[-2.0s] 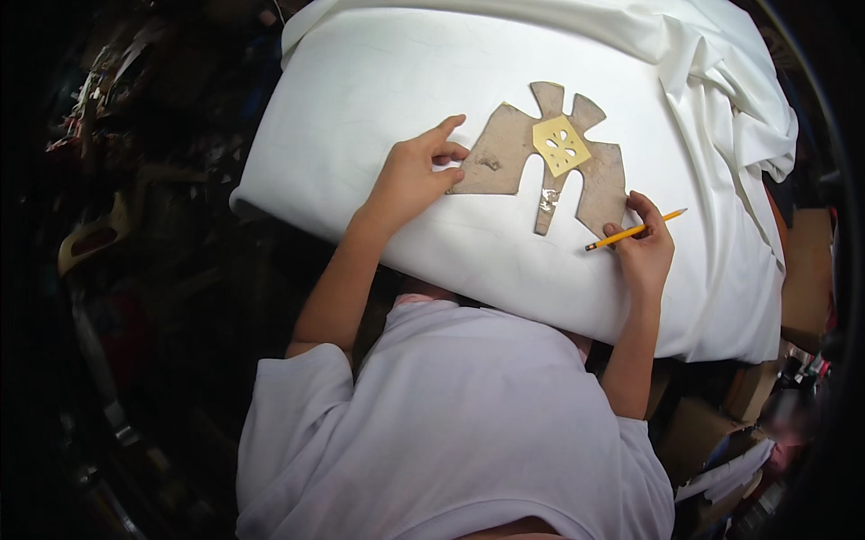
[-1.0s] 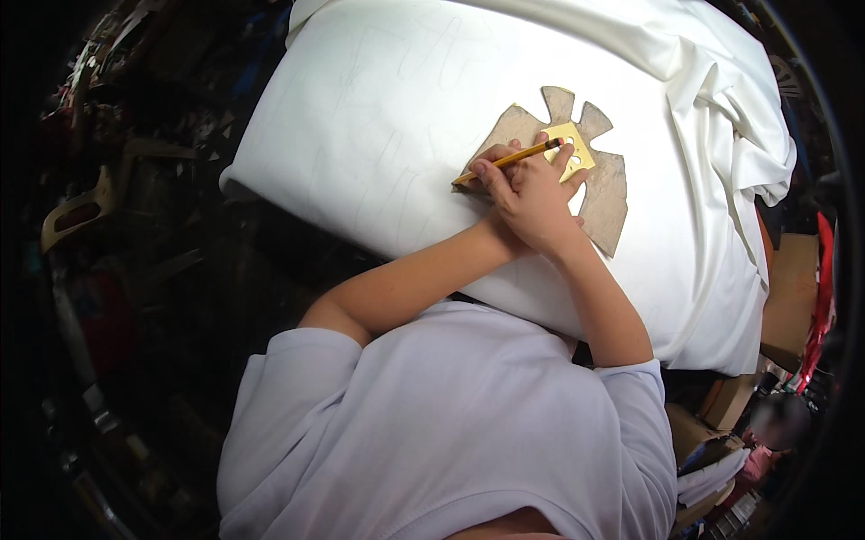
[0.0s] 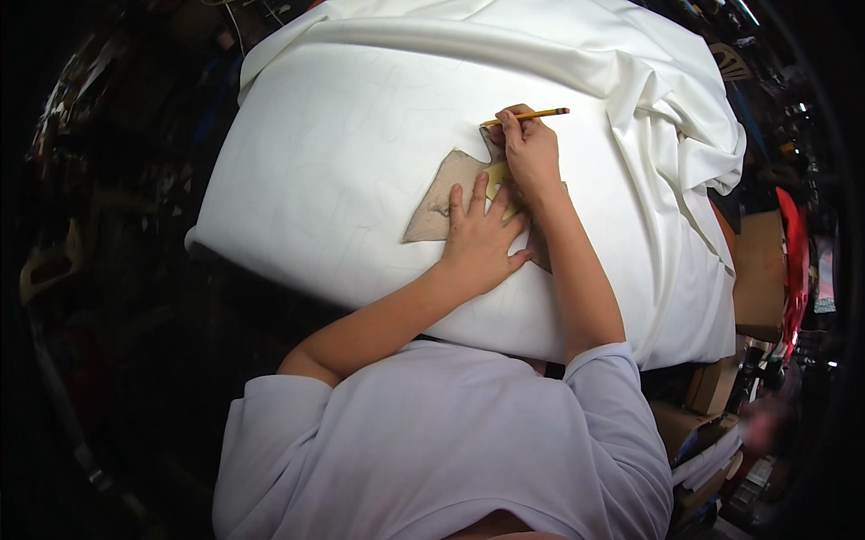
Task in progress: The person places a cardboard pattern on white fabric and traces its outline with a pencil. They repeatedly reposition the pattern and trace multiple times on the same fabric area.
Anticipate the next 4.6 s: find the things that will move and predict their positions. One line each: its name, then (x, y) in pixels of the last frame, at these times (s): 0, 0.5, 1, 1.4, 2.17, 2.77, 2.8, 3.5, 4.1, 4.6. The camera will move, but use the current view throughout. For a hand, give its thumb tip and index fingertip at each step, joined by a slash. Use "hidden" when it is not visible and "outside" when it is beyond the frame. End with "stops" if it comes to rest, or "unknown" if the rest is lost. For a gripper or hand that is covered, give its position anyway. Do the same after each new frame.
yellow pencil: (524, 116) (555, 137) (593, 146) (595, 171) (602, 267) (563, 199) (556, 203) (543, 237) (515, 208) (612, 177)
left hand: (526, 253)/(525, 210) (525, 253)/(531, 210) (526, 249)/(535, 216) (531, 251)/(534, 212) (528, 245)/(536, 208) (484, 244)/(504, 194) (484, 245)/(504, 194) (465, 202)/(506, 177) (451, 196)/(496, 132) (441, 194)/(468, 129)
right hand: (504, 112)/(498, 121) (539, 132)/(531, 142) (575, 139)/(569, 148) (577, 162)/(570, 174) (580, 260)/(574, 269) (541, 199)/(536, 206) (534, 197)/(531, 204) (513, 237)/(504, 248) (482, 213)/(479, 219) (593, 181)/(579, 189)

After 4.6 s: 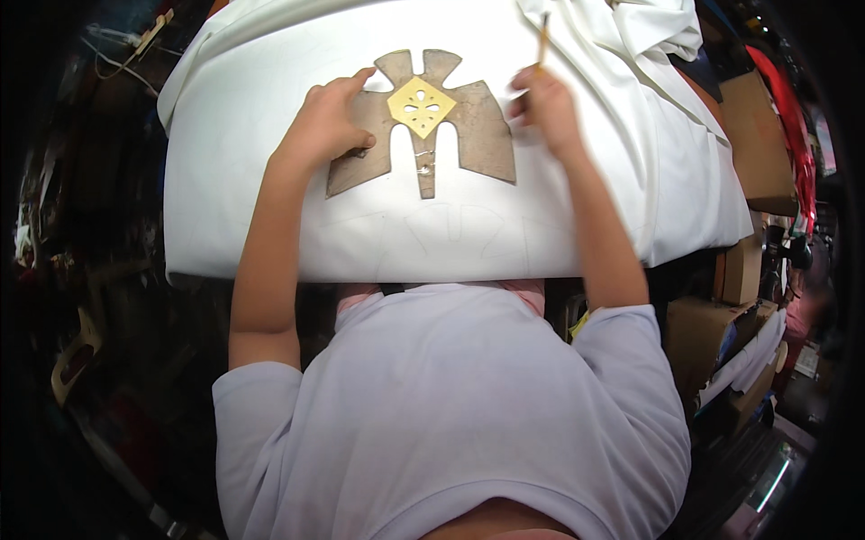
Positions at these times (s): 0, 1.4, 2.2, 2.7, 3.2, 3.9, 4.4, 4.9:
cardboard pattern template: (422, 109) (572, 127) stops
yellow pencil: (541, 61) (644, 114) (632, 125) (571, 130) (530, 53) (594, 104) (592, 64) (620, 106)
left hand: (363, 140)/(368, 69) (477, 110)/(504, 82) (494, 141)/(487, 73) (560, 204)/(560, 190) (567, 206)/(568, 188) (564, 206)/(579, 177) stops
right hand: (520, 71)/(510, 85) (609, 132)/(617, 126) (606, 144)/(618, 133) (542, 128)/(535, 146) (503, 55)/(501, 65) (569, 101)/(562, 111) (573, 58)/(566, 67) (600, 105)/(596, 115)

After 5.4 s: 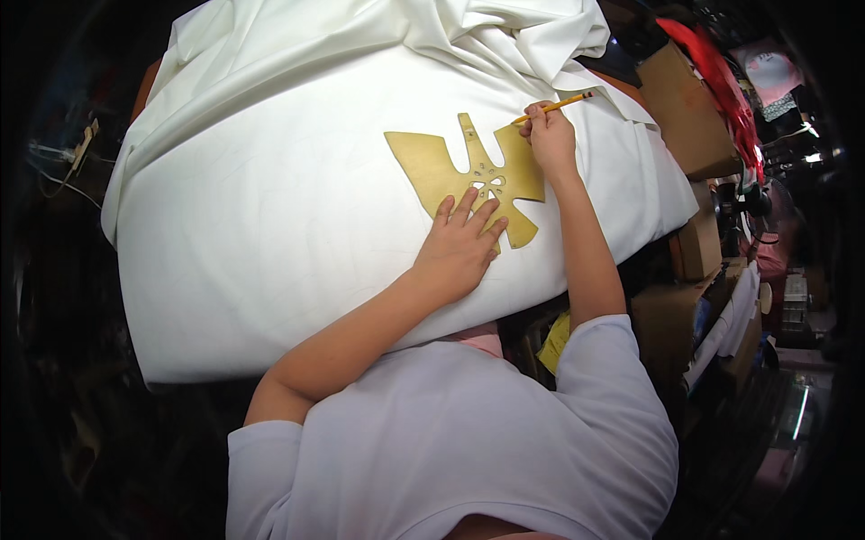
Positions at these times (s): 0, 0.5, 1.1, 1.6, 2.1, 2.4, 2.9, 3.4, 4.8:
cardboard pattern template: (487, 184) (487, 184) (487, 184) (487, 184) (487, 184) (487, 184) (487, 184) (487, 184) (481, 235)
yellow pencil: (551, 108) (571, 143) (564, 191) (553, 212) (545, 211) (543, 218) (517, 181) (573, 100) (535, 212)
large white fabric: (381, 173) (381, 173) (381, 173) (381, 173) (381, 173) (381, 173) (381, 173) (381, 173) (339, 219)
left hand: (491, 252)/(502, 220) (491, 250)/(511, 229) (491, 248)/(509, 227) (492, 246)/(509, 223) (472, 232)/(502, 176) (491, 194)/(483, 147) (474, 152)/(476, 142) (221, 154)/(204, 131) (131, 235)/(130, 231)
right hand: (531, 106)/(526, 115) (551, 142)/(547, 151) (539, 191)/(532, 199) (529, 219)/(528, 223) (515, 212)/(510, 218) (513, 223)/(506, 232) (489, 184)/(483, 185) (569, 115)/(574, 116) (558, 206)/(547, 183)

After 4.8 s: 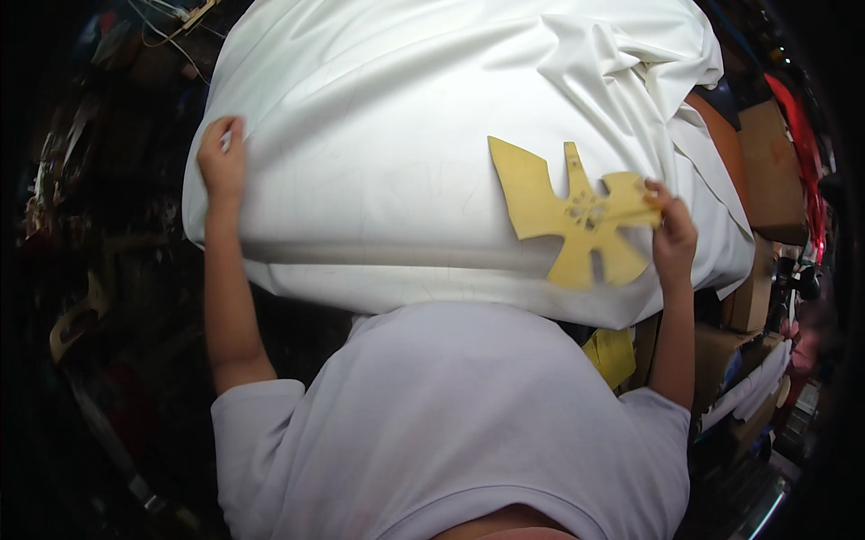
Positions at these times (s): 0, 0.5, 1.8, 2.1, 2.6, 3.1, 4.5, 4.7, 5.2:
cardboard pattern template: (587, 215) (475, 145) (475, 145) (475, 145) (477, 151) (450, 112) stops
yellow pencil: (632, 211) (671, 91) (617, 136) (611, 77) (550, 154) (526, 120) (404, 97) (429, 54) (450, 43)
large white fabric: (453, 165) (479, 147) (461, 153) (458, 163) (449, 135) stops
left hand: (237, 121)/(235, 119) (388, 56)/(366, 38) (352, 73)/(353, 59) (358, 56)/(347, 37) (360, 109)/(353, 85) (378, 147)/(365, 97) (504, 154)/(493, 109) (501, 158)/(481, 113) (508, 162)/(485, 121)
right hand: (652, 213)/(650, 189) (639, 87)/(664, 100) (621, 146)/(621, 132) (612, 86)/(634, 68) (543, 172)/(556, 172) (512, 146)/(534, 124) (378, 122)/(402, 131) (404, 69)/(412, 75) (425, 54)/(429, 60)

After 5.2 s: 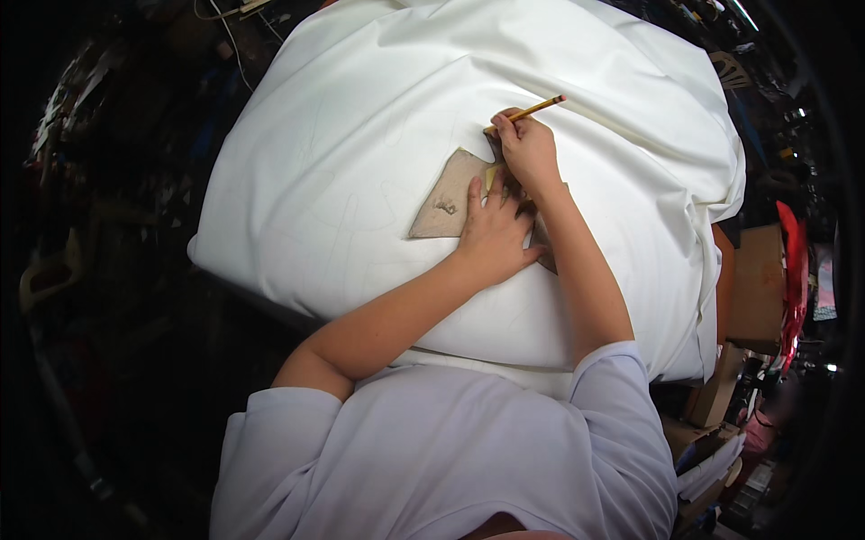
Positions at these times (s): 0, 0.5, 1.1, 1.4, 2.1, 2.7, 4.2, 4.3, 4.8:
yellow pencil: (524, 113) (555, 124) (576, 134) (586, 141) (596, 209) (572, 229) (536, 186) (527, 165) (466, 204)
right hand: (498, 117)/(497, 122) (531, 120)/(528, 126) (553, 129)/(550, 135) (564, 140)/(563, 147) (575, 209)/(575, 215) (539, 237)/(539, 245) (504, 202)/(506, 221) (497, 175)/(502, 193) (428, 217)/(435, 233)

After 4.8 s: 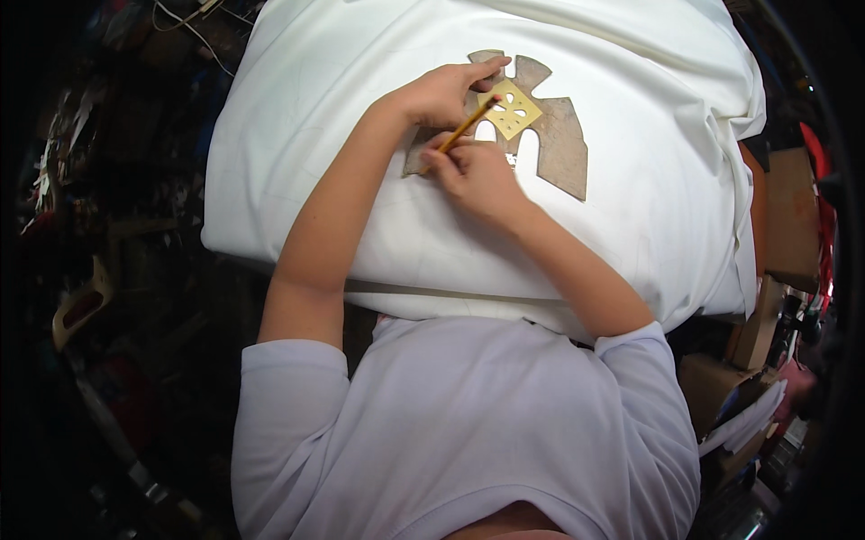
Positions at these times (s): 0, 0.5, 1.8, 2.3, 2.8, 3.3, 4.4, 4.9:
cardboard pattern template: (510, 111) (505, 106) (646, 172) (653, 177) stops
yellow pencil: (459, 132) (730, 140) (693, 148) (701, 140) (651, 155) (627, 92) (649, 102) (663, 137)
large white fabric: (487, 148) (524, 156) (527, 143) stops
left hand: (468, 126)/(505, 62) (443, 109)/(465, 40) (589, 171)/(579, 106) (591, 174)/(582, 103) (600, 181)/(582, 97) (594, 184)/(569, 100) unknown
right hand: (420, 152)/(433, 169) (710, 139)/(701, 141) (667, 163)/(676, 150) (681, 155)/(692, 154) (624, 143)/(610, 154) (598, 89)/(593, 103) (622, 96)/(619, 105) (638, 137)/(633, 145)

